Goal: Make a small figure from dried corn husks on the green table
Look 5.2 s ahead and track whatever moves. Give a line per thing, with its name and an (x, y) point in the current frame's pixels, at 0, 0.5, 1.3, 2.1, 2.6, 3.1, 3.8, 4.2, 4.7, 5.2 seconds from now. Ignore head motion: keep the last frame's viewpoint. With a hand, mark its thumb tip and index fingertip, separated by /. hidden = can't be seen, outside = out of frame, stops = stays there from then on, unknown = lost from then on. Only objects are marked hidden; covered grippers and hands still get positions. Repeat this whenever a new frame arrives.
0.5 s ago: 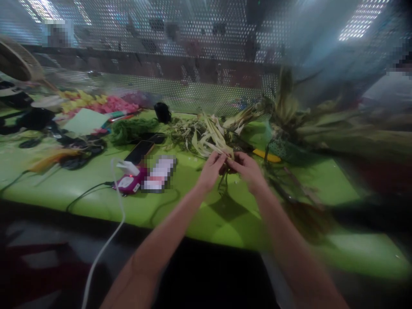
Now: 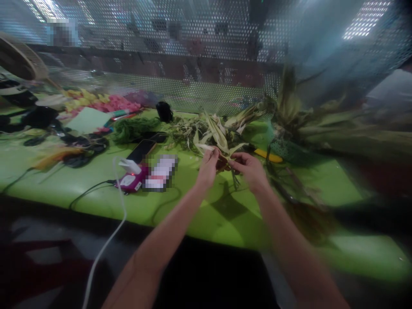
left hand: (219, 148)/(219, 154) (231, 160)/(229, 160) (229, 161)/(229, 160) (227, 156)/(227, 159) (225, 159)/(224, 156) (229, 161)/(227, 168) (226, 156)/(225, 160) stops
right hand: (229, 162)/(231, 158) (233, 161)/(234, 158) (237, 161)/(234, 156) (237, 155)/(238, 154) (232, 161)/(235, 161) (233, 160)/(233, 158) (236, 161)/(231, 159) (232, 162)/(232, 162) (232, 163)/(232, 165) (232, 159)/(230, 156)

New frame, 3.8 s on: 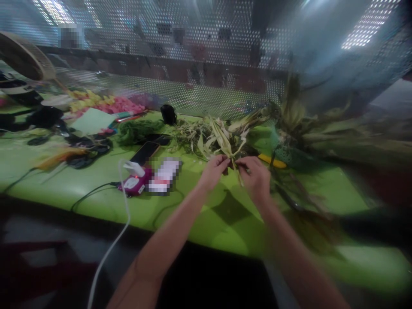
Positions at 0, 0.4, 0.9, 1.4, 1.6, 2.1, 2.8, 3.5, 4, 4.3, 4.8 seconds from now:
knotted pale corn husk strips: (233, 161) (234, 162) (232, 163) (233, 162) (235, 162) (235, 163) (239, 165) (240, 169) (233, 162) (234, 164) (237, 166)
left hand: (231, 160)/(230, 165) (234, 162)/(233, 166) (232, 160)/(229, 166) (232, 163)/(232, 165) (234, 163)/(233, 163) (234, 162)/(227, 167) (242, 169)/(236, 171) (243, 176)/(239, 177) (232, 163)/(230, 168) (234, 164)/(230, 170) (238, 169)/(234, 170)

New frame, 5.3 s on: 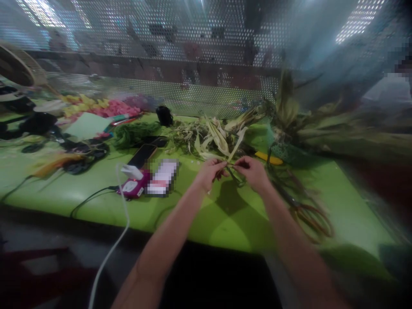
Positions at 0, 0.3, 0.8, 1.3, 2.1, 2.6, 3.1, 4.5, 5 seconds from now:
knotted pale corn husk strips: (229, 164) (231, 162) (229, 161) (228, 161) (226, 161) (228, 160) (232, 164) (219, 163) (231, 163)
left hand: (228, 163)/(225, 166) (230, 164)/(228, 167) (227, 162)/(224, 166) (226, 161)/(224, 165) (225, 159)/(221, 164) (224, 158)/(222, 162) (232, 165)/(229, 168) (222, 157)/(223, 158) (233, 164)/(234, 163)
right hand: (233, 167)/(235, 167) (235, 163)/(235, 164) (232, 167)/(233, 166) (234, 166)/(235, 163) (229, 172)/(232, 176) (235, 162)/(235, 163) (236, 160)/(237, 164) (220, 179)/(216, 178) (238, 161)/(239, 161)

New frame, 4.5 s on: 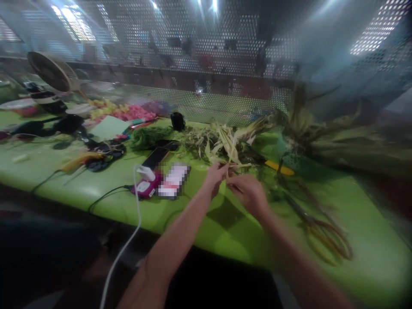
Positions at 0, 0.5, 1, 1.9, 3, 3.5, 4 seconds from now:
knotted pale corn husk strips: (229, 170) (241, 171) (237, 171) (240, 170) (240, 174) (243, 174) (245, 179)
left hand: (232, 164)/(233, 165) (243, 172)/(244, 170) (239, 169)/(234, 169) (240, 170)/(238, 172) (240, 182)/(240, 184) (244, 182)/(248, 184) (243, 186)/(246, 188)
right hand: (230, 186)/(226, 185) (248, 169)/(249, 169) (243, 175)/(245, 167) (245, 173)/(245, 169) (242, 174)/(242, 173) (246, 169)/(245, 169) (257, 165)/(255, 166)

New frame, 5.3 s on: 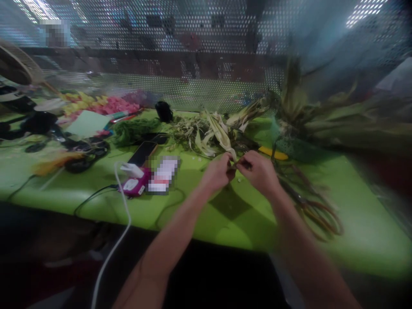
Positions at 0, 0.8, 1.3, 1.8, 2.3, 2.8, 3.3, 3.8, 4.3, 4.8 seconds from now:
knotted pale corn husk strips: (234, 163) (232, 165) (232, 161) (221, 162) (219, 162) (218, 161) (221, 162) (226, 168) (233, 165) (239, 164)
left hand: (232, 171)/(233, 162) (235, 173)/(233, 168) (239, 170)/(234, 162) (222, 153)/(218, 154) (220, 150)/(217, 153) (219, 150)/(216, 153) (224, 152)/(219, 157) (233, 160)/(228, 163) (238, 169)/(234, 165) (240, 165)/(240, 166)
right hand: (239, 165)/(240, 168) (237, 170)/(228, 166) (240, 162)/(234, 158) (228, 168)/(227, 167) (227, 174)/(229, 178) (229, 173)/(231, 177) (232, 166)/(233, 169) (240, 159)/(242, 163) (237, 159)/(240, 161) (243, 155)/(247, 159)

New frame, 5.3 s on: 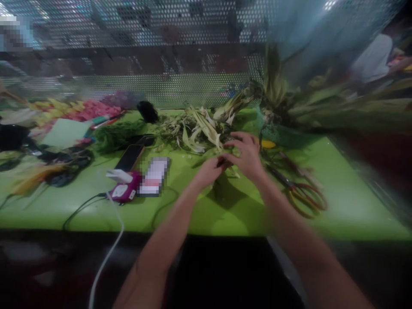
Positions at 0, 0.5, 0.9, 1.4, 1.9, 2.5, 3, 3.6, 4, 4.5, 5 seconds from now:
knotted pale corn husk strips: (224, 162) (232, 164) (226, 154) (225, 156) (216, 149) (218, 152) stops
left hand: (231, 166)/(232, 165) (238, 172)/(238, 175) (226, 155)/(228, 162) (224, 153)/(227, 156) (212, 147)/(216, 145) (214, 147)/(215, 150) (220, 151)/(220, 152) (217, 150)/(218, 151) (222, 154)/(220, 154) (221, 158)/(220, 155) (221, 153)/(219, 155)
right hand: (226, 152)/(227, 145) (229, 149)/(229, 151) (230, 146)/(232, 148) (238, 141)/(236, 144) (225, 153)/(227, 148) (226, 153)/(228, 156) (226, 150)/(228, 152) (229, 146)/(229, 150) (224, 156)/(224, 156) stops

